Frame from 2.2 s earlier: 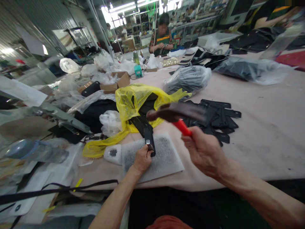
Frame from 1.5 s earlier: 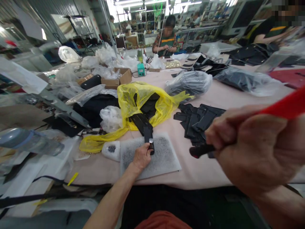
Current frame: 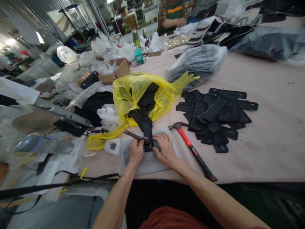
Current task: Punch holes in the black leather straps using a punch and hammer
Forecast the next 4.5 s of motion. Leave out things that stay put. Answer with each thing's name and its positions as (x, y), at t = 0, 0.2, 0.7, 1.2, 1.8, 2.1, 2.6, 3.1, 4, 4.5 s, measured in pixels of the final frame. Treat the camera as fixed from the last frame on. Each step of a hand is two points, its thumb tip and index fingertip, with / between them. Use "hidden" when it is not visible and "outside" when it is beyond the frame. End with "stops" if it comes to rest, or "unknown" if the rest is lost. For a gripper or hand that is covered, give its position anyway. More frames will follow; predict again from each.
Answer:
black leather strap: (148, 135) (147, 137) (182, 117) (197, 117) stops
right hand: (155, 148)/(153, 140) (151, 135)/(153, 129) (185, 111)/(184, 107) (140, 129)/(142, 125) (146, 125)/(145, 122) (143, 128)/(145, 124) (147, 126)/(146, 122) (148, 125)/(148, 124) (136, 127)/(137, 122) (137, 122)/(137, 122)

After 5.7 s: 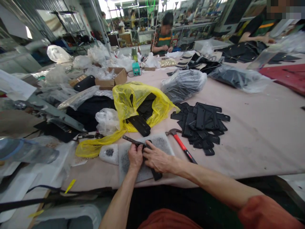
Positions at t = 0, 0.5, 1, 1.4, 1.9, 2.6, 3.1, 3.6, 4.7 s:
red and black claw hammer: (182, 146) (182, 146) (182, 146) (182, 146) (182, 146) (182, 146) (186, 148) (196, 135) (188, 142)
metal hole punch: (133, 141) (133, 142) (140, 138) (141, 140) (141, 139) (147, 140) (148, 138) (151, 138) (152, 139)
left hand: (140, 145)/(140, 145) (140, 145)/(140, 146) (146, 141)/(146, 140) (148, 142)/(149, 141) (148, 142)/(149, 141) (150, 142)/(152, 141) stops
right hand: (150, 164)/(149, 166) (154, 174)/(150, 157) (157, 174)/(149, 158) (157, 173)/(150, 157) (158, 172)/(151, 157) (157, 172)/(150, 159) (186, 152)/(187, 151) (193, 132)/(192, 139) (197, 137)/(197, 143)

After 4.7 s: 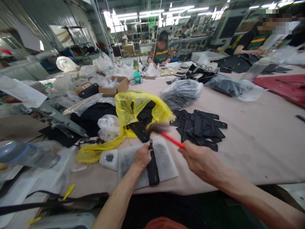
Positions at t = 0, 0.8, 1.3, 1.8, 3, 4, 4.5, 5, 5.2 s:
red and black claw hammer: (183, 147) (183, 152) (183, 152) (183, 152) (183, 152) (183, 152) (184, 152) (186, 151) (213, 131)
metal hole punch: (151, 144) (148, 145) (138, 143) (136, 144) (142, 151) (149, 154) (150, 151) (152, 151) (152, 150)
black leather strap: (152, 166) (152, 165) (152, 164) (151, 160) (149, 145) stops
left hand: (150, 149)/(152, 147) (149, 147)/(150, 146) (143, 146)/(145, 146) (142, 147)/(144, 146) (149, 155)/(151, 153) (151, 157)/(153, 153) (150, 158)/(152, 155) stops
right hand: (191, 143)/(192, 148) (153, 166)/(153, 153) (152, 169)/(152, 155) (150, 178)/(149, 158) (154, 161)/(154, 148) (160, 158)/(159, 148) (179, 149)/(180, 150) (184, 154)/(191, 159) (194, 148)/(194, 153)

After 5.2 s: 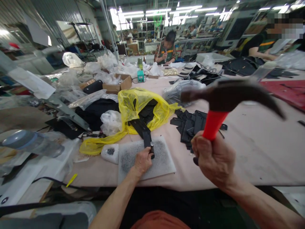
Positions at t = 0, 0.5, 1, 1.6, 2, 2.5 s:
red and black claw hammer: (211, 130) (184, 155) (177, 146) (177, 152) stops
metal hole punch: (152, 147) (151, 148) (148, 147) (135, 144) (137, 145) (142, 145)
left hand: (150, 155)/(152, 153) (150, 155)/(152, 153) (150, 154)/(152, 152) (141, 148)/(143, 147) (142, 149)/(144, 148) (146, 150)/(148, 148)
right hand: (191, 144)/(191, 150) (186, 152)/(192, 158) (171, 151)/(169, 145) (156, 158)/(153, 153) (154, 157)/(152, 154) (155, 158)/(153, 159)

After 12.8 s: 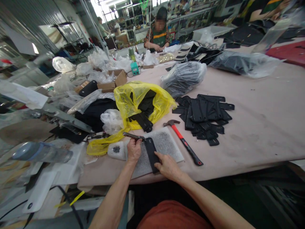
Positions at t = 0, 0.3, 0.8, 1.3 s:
metal hole punch: (134, 137) (138, 136) (140, 137) (145, 137)
left hand: (140, 139)/(141, 138) (144, 139)/(145, 137) (146, 140)/(147, 138) (148, 140)/(150, 138)

